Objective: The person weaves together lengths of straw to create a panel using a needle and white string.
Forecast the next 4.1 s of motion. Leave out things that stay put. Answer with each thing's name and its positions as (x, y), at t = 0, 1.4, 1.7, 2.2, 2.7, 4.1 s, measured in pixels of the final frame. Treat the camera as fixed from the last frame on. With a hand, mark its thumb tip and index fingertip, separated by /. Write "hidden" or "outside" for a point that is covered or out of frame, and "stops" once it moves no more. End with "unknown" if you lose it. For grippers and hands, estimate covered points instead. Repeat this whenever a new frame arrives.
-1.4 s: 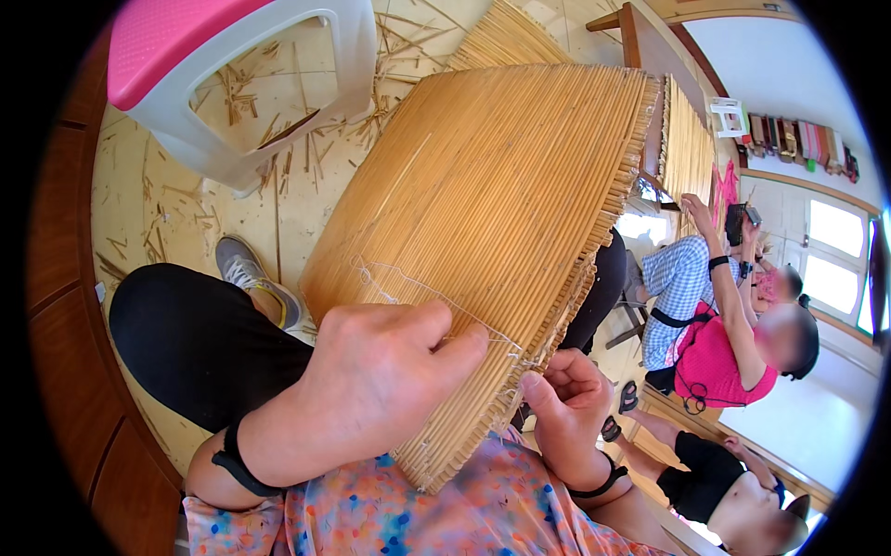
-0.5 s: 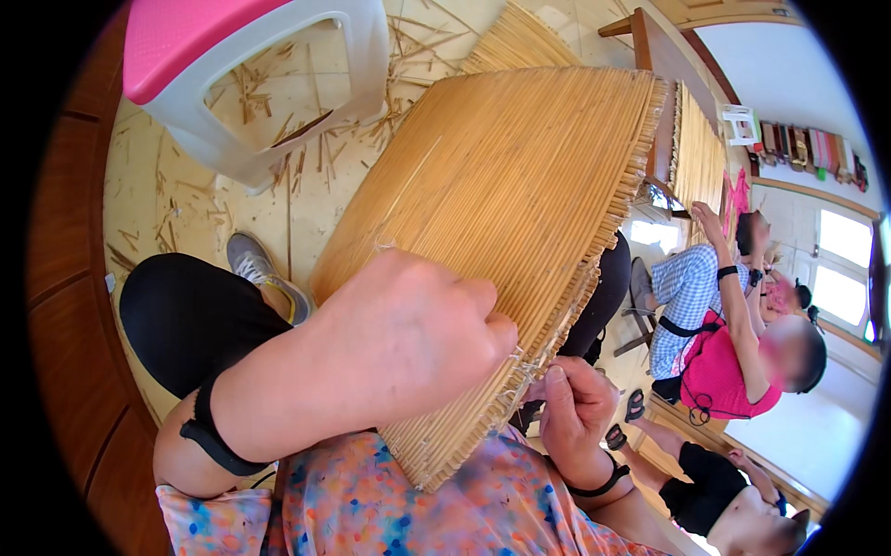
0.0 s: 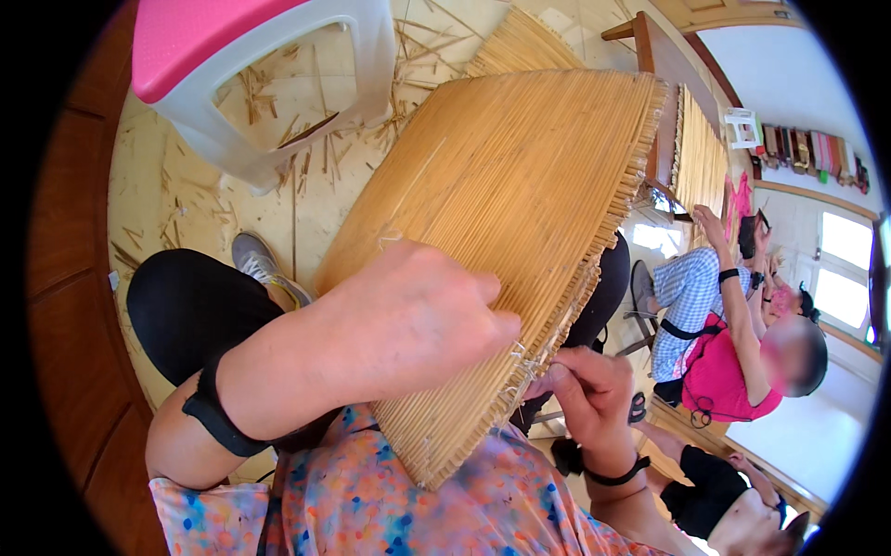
woven straw panel: (501, 215) (491, 109) (501, 111) (504, 108) (497, 110) (495, 93)
left hand: (463, 339)/(474, 328) (240, 222)/(260, 219) (249, 229)/(262, 228) (246, 236)/(259, 234) (257, 251)/(272, 244) (261, 249)/(272, 237)
right hand: (548, 367)/(536, 363) (348, 255)/(363, 222) (358, 267)/(375, 233) (354, 274)/(376, 240) (355, 269)/(380, 232) (349, 282)/(363, 243)

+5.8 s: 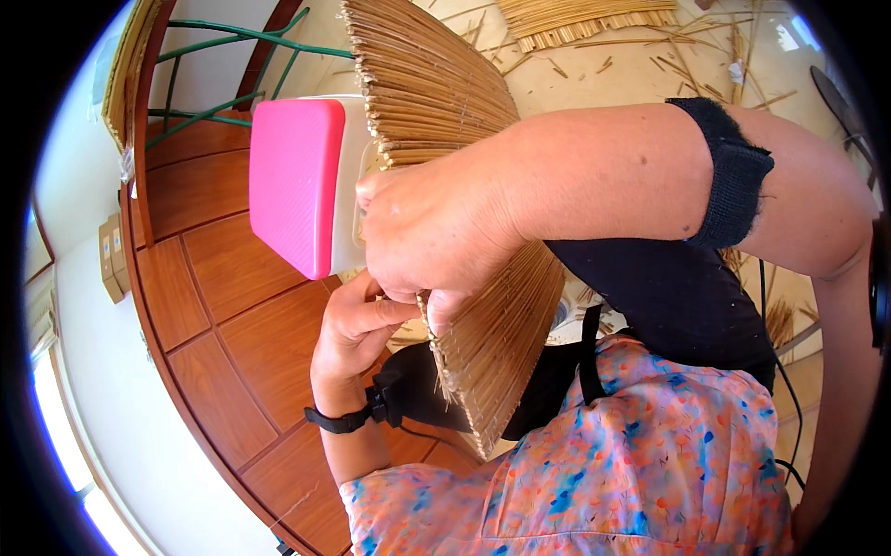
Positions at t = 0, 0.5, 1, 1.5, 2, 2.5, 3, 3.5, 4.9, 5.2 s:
woven straw panel: (448, 128) (452, 133) (448, 135) (452, 131) (451, 132) (457, 106) (489, 159) (527, 150) (468, 125) (452, 118)
left hand: (417, 315)/(426, 311) (427, 313)/(418, 304) (425, 322)/(420, 311) (408, 316)/(411, 296) (421, 316)/(419, 309) (421, 310)/(420, 296) (478, 294)/(481, 286) (509, 309)/(502, 296) (419, 286)/(435, 273) (392, 289)/(410, 282)
right hand: (448, 317)/(448, 284) (452, 324)/(459, 287) (446, 324)/(449, 291) (440, 326)/(443, 294) (444, 325)/(442, 288) (449, 319)/(442, 275) (568, 306)/(546, 262) (594, 296)/(600, 267) (486, 289)/(480, 268) (442, 296)/(438, 272)

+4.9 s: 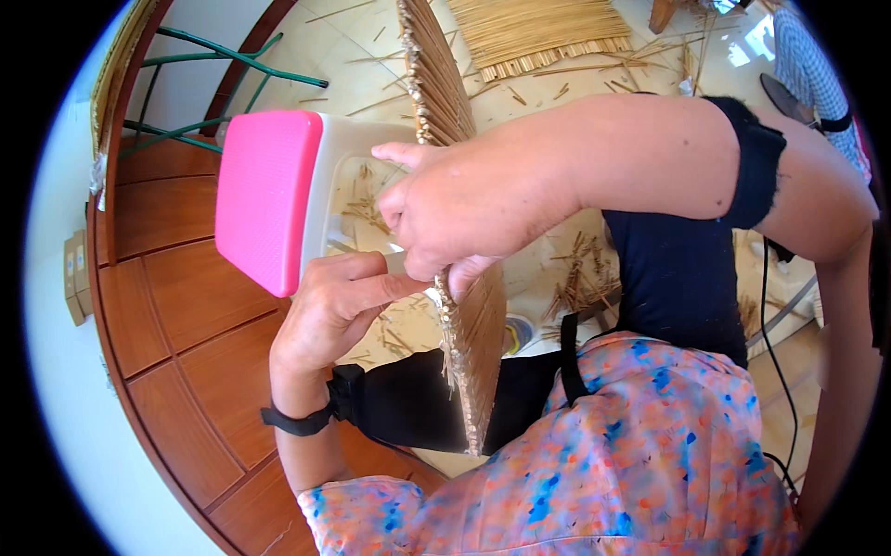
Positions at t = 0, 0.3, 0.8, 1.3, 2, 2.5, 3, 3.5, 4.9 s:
woven straw panel: (448, 132) (432, 126) (423, 126) (424, 133) (418, 136) (418, 134) (418, 133) (416, 135) (410, 143)
left hand: (394, 298)/(412, 283) (367, 302)/(386, 292) (358, 298)/(372, 292) (356, 304)/(369, 297) (352, 309)/(362, 298) (368, 310)/(379, 301) (351, 309)/(373, 299) (345, 309)/(368, 300) (358, 312)/(360, 305)
right hand: (467, 291)/(460, 273) (423, 302)/(416, 279) (410, 298)/(400, 277) (406, 300)/(393, 285) (399, 302)/(392, 285) (400, 300)/(383, 275) (400, 298)/(382, 273) (395, 302)/(378, 275) (395, 309)/(375, 278)

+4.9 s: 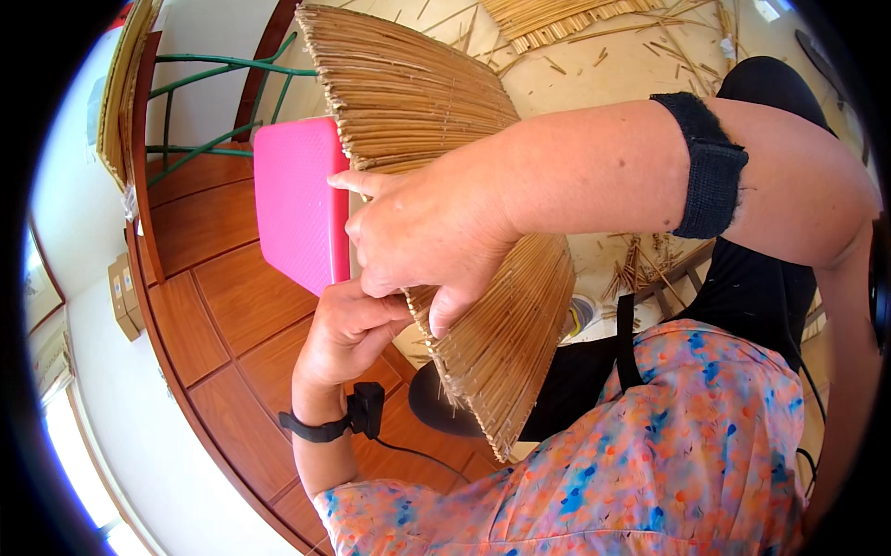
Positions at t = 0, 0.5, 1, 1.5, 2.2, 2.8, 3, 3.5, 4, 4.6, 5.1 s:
woven straw panel: (443, 142) (443, 134) (454, 129) (459, 127) (440, 195) (467, 221) (465, 216) (467, 214) (468, 211) (473, 207) (478, 205)
left hand: (409, 319)/(411, 315) (394, 313)/(394, 303) (399, 316)/(401, 309) (406, 317)/(409, 309) (399, 310)/(396, 310) (405, 304)/(403, 303) (405, 307)/(404, 306) (418, 311)/(417, 313) (429, 300)/(398, 279) (425, 292)/(398, 270) (424, 285)/(396, 261)
right hand: (445, 320)/(423, 288) (447, 315)/(427, 282) (455, 313)/(436, 282) (458, 316)/(434, 283) (510, 331)/(470, 269) (493, 366)/(474, 285) (486, 368)/(468, 284) (489, 376)/(465, 292) (489, 378)/(465, 294) (491, 375)/(460, 293) (492, 367)/(458, 291)

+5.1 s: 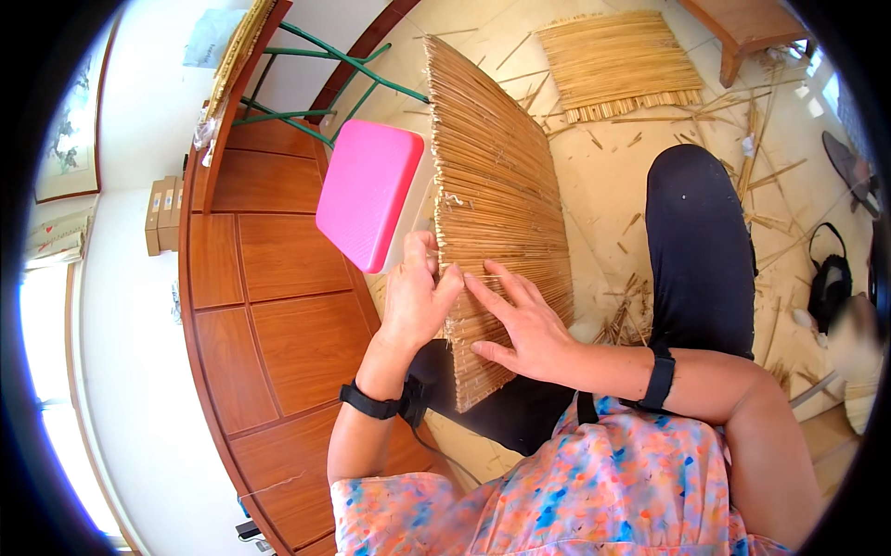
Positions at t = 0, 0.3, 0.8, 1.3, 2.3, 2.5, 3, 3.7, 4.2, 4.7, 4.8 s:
woven straw panel: (501, 222) (498, 221) (490, 249) (532, 273) (450, 298) (414, 302) (411, 331) (489, 278) (511, 298) stops
needle with white string: hidden hidden (475, 309) (475, 309) (365, 266) (296, 375) (270, 331) (239, 404) (211, 552) (355, 523) (373, 517)
left hand: (447, 268)/(432, 244) (445, 272)/(423, 248) (459, 319)/(443, 313) (443, 308)/(437, 291) (388, 249)/(365, 258) (320, 337)/(301, 348) (302, 277)/(289, 285) (281, 368)/(315, 347) outside unknown
right hand: (477, 347)/(469, 278) (490, 336)/(474, 272) (500, 210)/(467, 154) (501, 241)/(477, 213) (383, 227)/(387, 196) (337, 215)/(369, 184) (323, 224)/(367, 192) (396, 160)/(461, 148) (413, 234)/(438, 205) (409, 249)/(425, 225) (420, 266)/(435, 242)

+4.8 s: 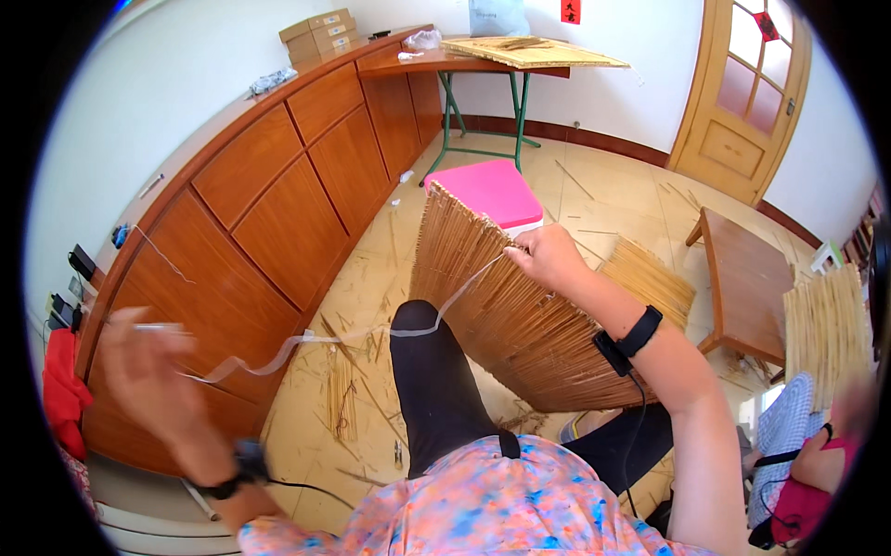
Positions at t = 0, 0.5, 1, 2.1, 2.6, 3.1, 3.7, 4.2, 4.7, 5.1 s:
woven straw panel: (518, 309) (514, 313) (499, 319) (411, 333) (405, 333) (404, 329) (428, 330) (504, 327) (556, 334) (567, 332)
needle with white string: (299, 341) (471, 314) (467, 289) (349, 391) (346, 400) (346, 398) (371, 357) (402, 356) (457, 357) (473, 385)
left hand: (141, 335)/(137, 322) (502, 285)/(500, 276) (458, 279)/(467, 278) (341, 360)/(345, 368) (336, 374)/(340, 386) (336, 370)/(341, 386) (362, 345)/(365, 354) (466, 344)/(466, 344) (469, 373)/(473, 365) (467, 383)/(470, 377)
right hand: (504, 249)/(516, 250) (509, 265)/(524, 267) (502, 291)/(510, 285) (390, 374)/(379, 352) (392, 385)/(375, 354) (396, 387)/(379, 349) (453, 374)/(428, 343) (562, 328)/(521, 309) (601, 347)/(569, 330) (623, 358)/(617, 337)

